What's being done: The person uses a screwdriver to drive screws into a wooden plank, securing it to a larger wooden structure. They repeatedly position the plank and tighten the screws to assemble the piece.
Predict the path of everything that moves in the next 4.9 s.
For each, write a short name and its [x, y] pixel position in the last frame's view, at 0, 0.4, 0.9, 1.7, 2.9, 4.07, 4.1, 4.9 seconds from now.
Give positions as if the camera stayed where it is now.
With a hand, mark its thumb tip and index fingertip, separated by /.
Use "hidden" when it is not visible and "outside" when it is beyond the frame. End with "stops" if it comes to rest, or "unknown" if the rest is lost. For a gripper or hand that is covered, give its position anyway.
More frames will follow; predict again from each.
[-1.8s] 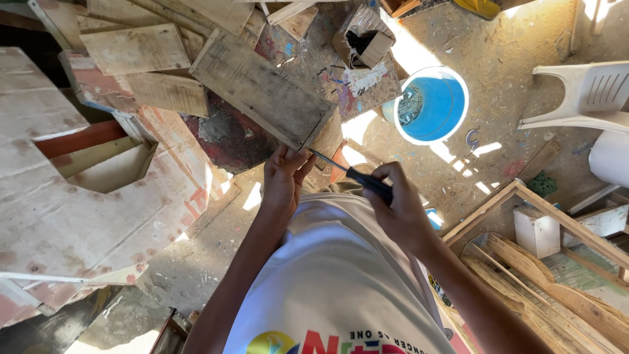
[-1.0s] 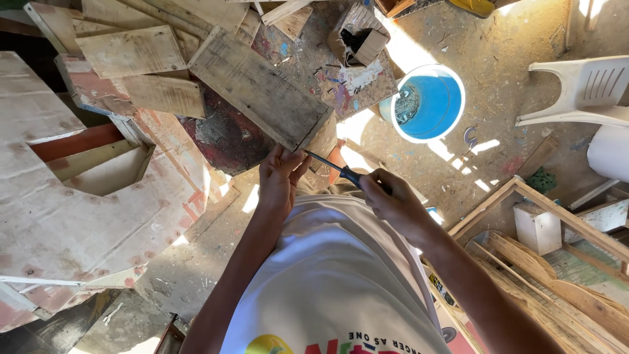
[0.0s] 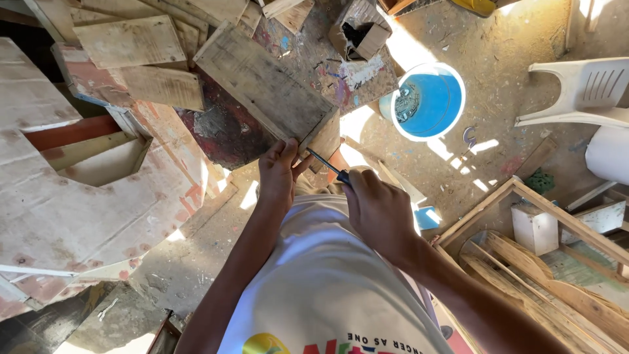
screwdriver with black and blue handle: [343, 177] [338, 177] [353, 173] [355, 180] [345, 182] [358, 163] [358, 161] [349, 155]
weathered wooden box structure: [266, 89] [267, 89] [272, 96] [279, 104] [274, 97] [275, 89] [274, 87] [266, 89]
left hand: [294, 144]/[297, 140] [295, 149]/[297, 144] [313, 153]/[307, 150] [316, 172]/[311, 156] [310, 164]/[305, 148] [337, 139]/[330, 116] [338, 133]/[331, 110] [327, 125]/[316, 110]
right hand: [345, 185]/[352, 181] [344, 186]/[350, 187] [350, 178]/[358, 181] [358, 186]/[363, 186] [350, 186]/[349, 191] [361, 172]/[362, 159] [360, 171]/[362, 158] [350, 164]/[357, 162]

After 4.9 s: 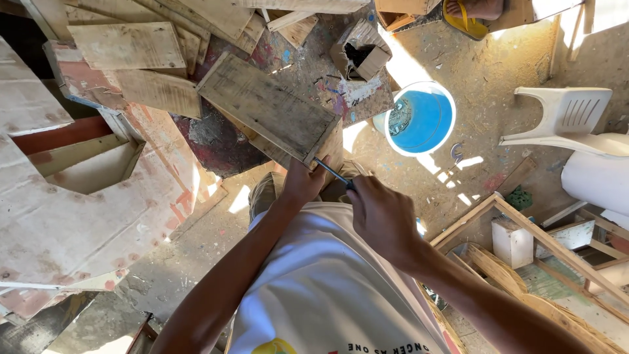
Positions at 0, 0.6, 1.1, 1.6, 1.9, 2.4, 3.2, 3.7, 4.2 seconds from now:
screwdriver with black and blue handle: [349, 184] [351, 173] [361, 157] [363, 168] [366, 185] [347, 172] [326, 187] [324, 194] [330, 192]
weathered wooden box structure: [268, 110] [272, 102] [275, 96] [279, 102] [280, 109] [264, 112] [254, 122] [254, 122] [257, 118]
left hand: [327, 149]/[316, 132] [330, 144]/[321, 124] [333, 137]/[324, 117] [332, 146]/[334, 132] [328, 155]/[331, 139] [327, 145]/[321, 127] [309, 170]/[310, 156] [311, 164]/[310, 148] [314, 164]/[311, 147]
right hand: [350, 194]/[357, 191] [357, 173]/[354, 189] [366, 163]/[373, 160] [364, 173]/[372, 174] [361, 174]/[367, 185] [350, 179]/[355, 175] [340, 199]/[331, 190] [324, 205]/[333, 195] [326, 195]/[341, 176]

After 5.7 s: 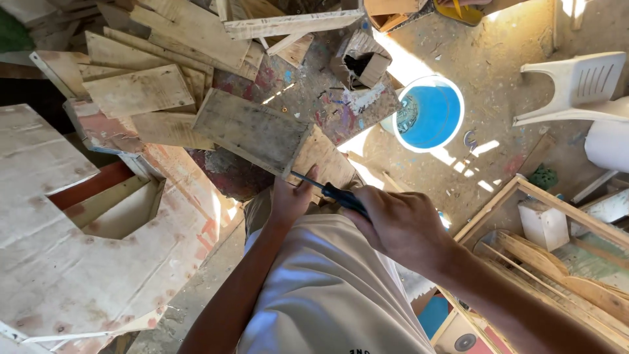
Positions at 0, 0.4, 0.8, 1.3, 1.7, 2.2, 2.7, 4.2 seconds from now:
screwdriver with black and blue handle: [333, 192] [327, 191] [327, 194] [330, 200] [336, 197] [334, 201] [330, 206] [456, 204]
weathered wooden box structure: [265, 141] [263, 143] [264, 141] [266, 144] [267, 145] [265, 143] [264, 143] [395, 150]
left hand: [322, 171]/[308, 157] [326, 177]/[309, 162] [324, 176]/[305, 161] [324, 176]/[301, 160] [321, 176]/[299, 159] [317, 170]/[301, 151] [319, 175]/[305, 156] [435, 250]/[410, 244]
right hand: [349, 210]/[361, 201] [345, 206]/[348, 200] [345, 211]/[348, 199] [346, 219]/[362, 211] [355, 212]/[366, 203] [342, 210]/[346, 214] [331, 210]/[339, 217] [422, 206]/[428, 209]

